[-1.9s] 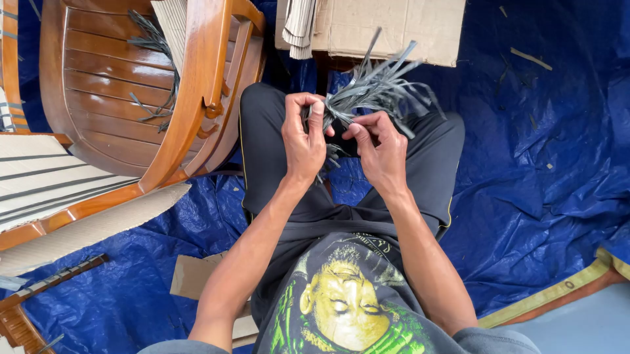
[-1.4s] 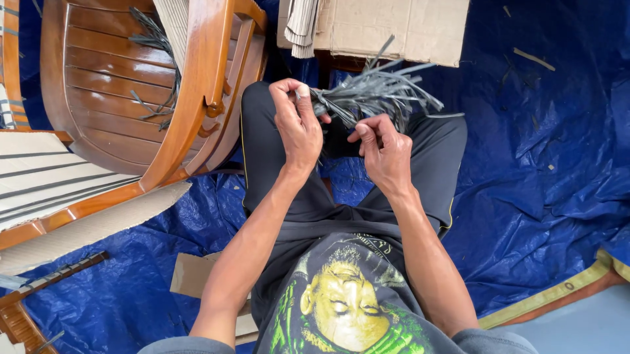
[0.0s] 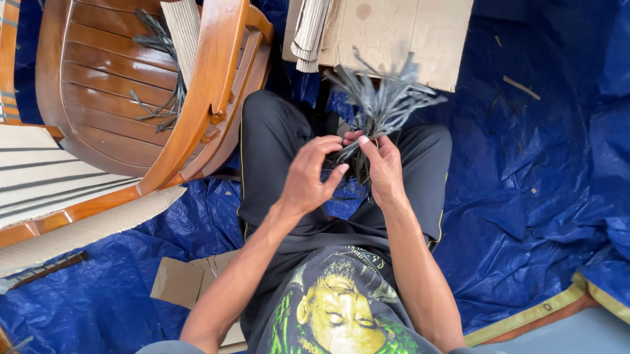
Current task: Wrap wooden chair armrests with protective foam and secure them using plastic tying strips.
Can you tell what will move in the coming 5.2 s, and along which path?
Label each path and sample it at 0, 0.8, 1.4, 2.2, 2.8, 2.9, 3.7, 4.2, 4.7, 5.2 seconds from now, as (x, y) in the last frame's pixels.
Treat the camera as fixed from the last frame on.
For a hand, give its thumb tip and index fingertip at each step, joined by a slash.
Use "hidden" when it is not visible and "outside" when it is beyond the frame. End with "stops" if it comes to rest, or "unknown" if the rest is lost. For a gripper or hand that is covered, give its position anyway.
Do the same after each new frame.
large bundle of gray plastic strips: (376, 116) (203, 39) (150, 46) (145, 79) outside outside outside stops
wooden armchair with padded backrest: (130, 88) (67, 120) (74, 118) (92, 122) (123, 106) stops
beige corrugated padding sheet: (183, 33) (183, 33) (183, 33) (183, 33) (183, 33) (183, 33) (183, 33) (225, 69) (162, 33) (200, 50)
left hand: (346, 166)/(337, 148) (146, 104)/(159, 118) (83, 182)/(35, 196) (107, 184)/(47, 202) (133, 198)/(78, 204) (145, 171)/(96, 166) (167, 91)/(160, 89) (221, 107)/(223, 103) (150, 70)/(140, 63) (180, 111)/(165, 96)
right hand: (362, 138)/(354, 135) (176, 71)/(184, 51) (162, 83)/(164, 74) (159, 114)/(165, 104) outside outside outside (172, 3)/(185, 5) outside outside

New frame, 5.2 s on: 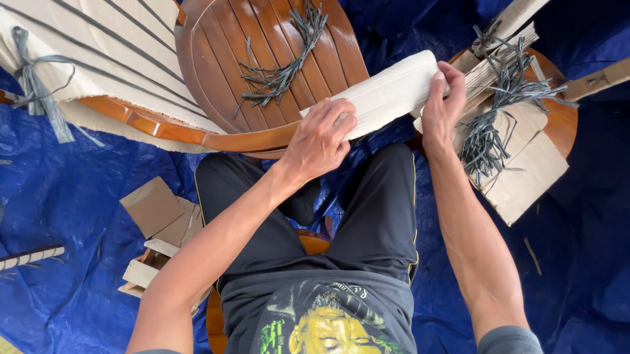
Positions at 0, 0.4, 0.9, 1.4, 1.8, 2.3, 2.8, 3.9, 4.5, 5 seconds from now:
wooden armchair with padded backrest: (266, 64) (266, 64) (266, 64) (264, 79) (257, 79) (263, 80) (268, 81) (292, 68) (287, 49) (277, 52)
beige corrugated padding sheet: (379, 95) (383, 96) (376, 105) (373, 116) (354, 124) (346, 136) (347, 139) (346, 149) (339, 117) (333, 121)
left hand: (345, 137)/(351, 123) (352, 130)/(335, 96) (348, 138)/(329, 113) (303, 163)/(288, 139) (280, 167)/(260, 142) (278, 173)/(257, 149) (272, 164)/(262, 148) (262, 148)/(264, 135) (263, 133)/(266, 90) (318, 146)/(322, 99)
right hand: (440, 73)/(439, 65) (434, 73)/(437, 54) (384, 76)/(384, 81) (374, 139)/(382, 84) (349, 149)/(370, 95) (344, 162)/(364, 110) (352, 164)/(366, 118) (347, 174)/(373, 138) (339, 136)/(363, 104) (332, 141)/(349, 105)

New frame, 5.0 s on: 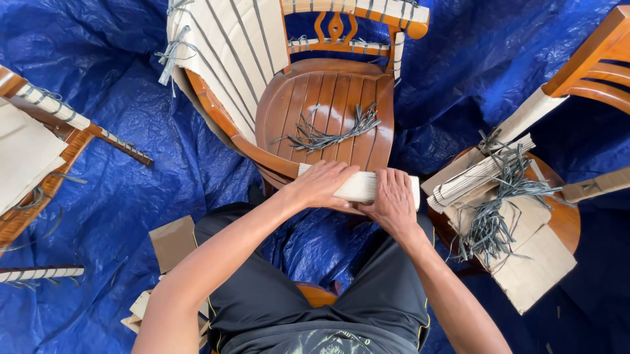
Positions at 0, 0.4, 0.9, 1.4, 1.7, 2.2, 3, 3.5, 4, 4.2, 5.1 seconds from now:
small bundle of gray plastic strips: (337, 136) (337, 136) (337, 136) (329, 134) (336, 108) (343, 130) (344, 135) (333, 136) stops
single gray plastic tying strip: hidden hidden hidden hidden hidden hidden hidden hidden (404, 129) (400, 173) (360, 246)
left hand: (345, 205)/(354, 166) (351, 209)/(344, 174) (348, 203)/(337, 178) (350, 208)/(338, 182) (350, 203)/(341, 176) (322, 126)/(320, 127) (319, 101)/(320, 113) (321, 105)/(325, 119) (369, 163)/(359, 143) (382, 206)/(370, 172) (367, 209)/(376, 170)
right hand: (358, 202)/(377, 174) (364, 211)/(388, 179) (358, 140)/(361, 137) (340, 138)/(336, 133) (345, 140)/(351, 135) (355, 147)/(358, 144) (354, 149)/(355, 144) (359, 141)/(378, 118) (392, 128)/(387, 135) (456, 142)/(434, 143) (387, 209)/(382, 208)

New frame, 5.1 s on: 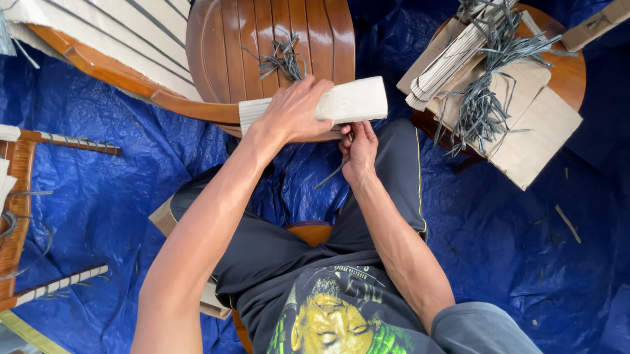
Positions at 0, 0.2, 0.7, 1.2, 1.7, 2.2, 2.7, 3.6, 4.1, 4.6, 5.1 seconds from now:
beige corrugated padding sheet: (317, 108) (314, 107) (302, 109) stops
single gray plastic tying strip: (340, 165) (339, 161) (349, 156) (345, 152) (348, 125) (353, 102) (351, 98) (348, 103) (350, 103) (353, 103) (352, 97)
left hand: (329, 124)/(327, 78) (338, 127)/(351, 70) (346, 77)/(340, 80) (348, 73)/(349, 81) (347, 71)/(344, 64) (349, 78)/(351, 71) (345, 103)/(347, 96) (350, 107)/(345, 101) (346, 105)/(341, 103) (345, 107)/(345, 102) (346, 112)/(342, 106)
right hand: (357, 118)/(351, 119) (355, 112)/(352, 125) (349, 115)/(352, 124) (345, 114)/(349, 117) (354, 128)/(347, 130) (361, 119)/(362, 116) (353, 89)/(355, 90) (356, 99)/(356, 94) (359, 109)/(352, 98) (357, 111)/(359, 104) (360, 97)/(364, 94)

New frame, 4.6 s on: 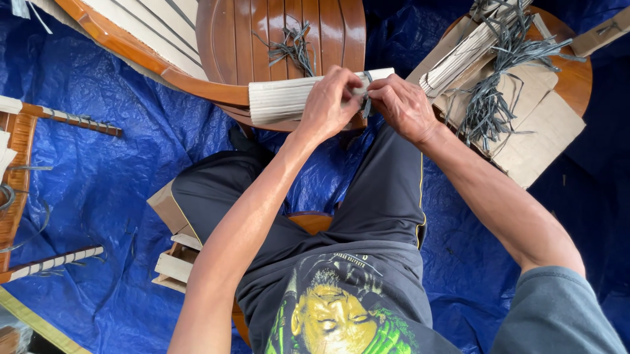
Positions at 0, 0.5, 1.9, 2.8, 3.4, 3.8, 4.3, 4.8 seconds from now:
left hand: (359, 98)/(359, 92) (360, 103)/(356, 97) (356, 126)/(352, 127) (364, 100)/(353, 94) (361, 103)/(361, 90) (361, 103)/(353, 85) (361, 101)/(351, 83) (358, 100)/(344, 85)
right hand: (371, 102)/(374, 95) (375, 88)/(379, 85) (369, 87)/(372, 88) (363, 92)/(368, 98) (368, 99)/(370, 104) (372, 113)/(373, 103) (365, 106)/(372, 97) (365, 110)/(369, 98)

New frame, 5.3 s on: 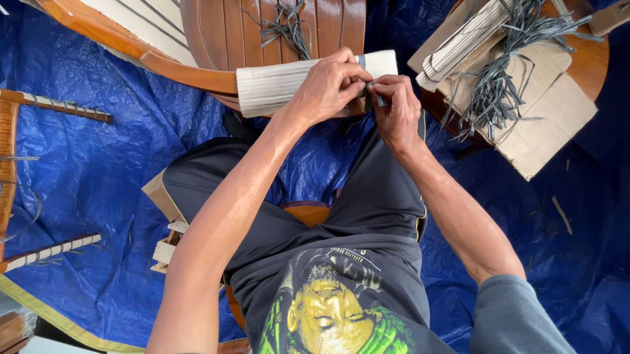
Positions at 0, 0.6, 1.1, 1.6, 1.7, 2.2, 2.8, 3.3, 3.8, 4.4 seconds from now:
small bundle of gray plastic strips: (287, 28) (287, 28) (287, 28) (307, 54) (308, 56) (291, 8) (296, 23) (289, 27) (298, 23) (296, 28)
single gray plastic tying strip: (367, 85) (365, 87) (383, 89) stops
left hand: (363, 84)/(370, 76) (358, 77)/(355, 74) (274, 32)/(271, 44) (272, 35)/(267, 41) (270, 35)/(266, 37) (242, 22)/(225, 3) (249, 18)/(245, 16) (273, 14)/(270, 25) (253, 16)/(252, 18) (286, 31)/(280, 35)
right hand: (369, 88)/(379, 86) (371, 103)/(380, 101) (331, 9)/(337, 11) (317, 76)/(326, 64) (315, 71)/(322, 64) (315, 35)/(317, 28) (320, 34)/(318, 30) (317, 39)/(314, 33) (317, 35)/(319, 32) (314, 40)/(313, 35)

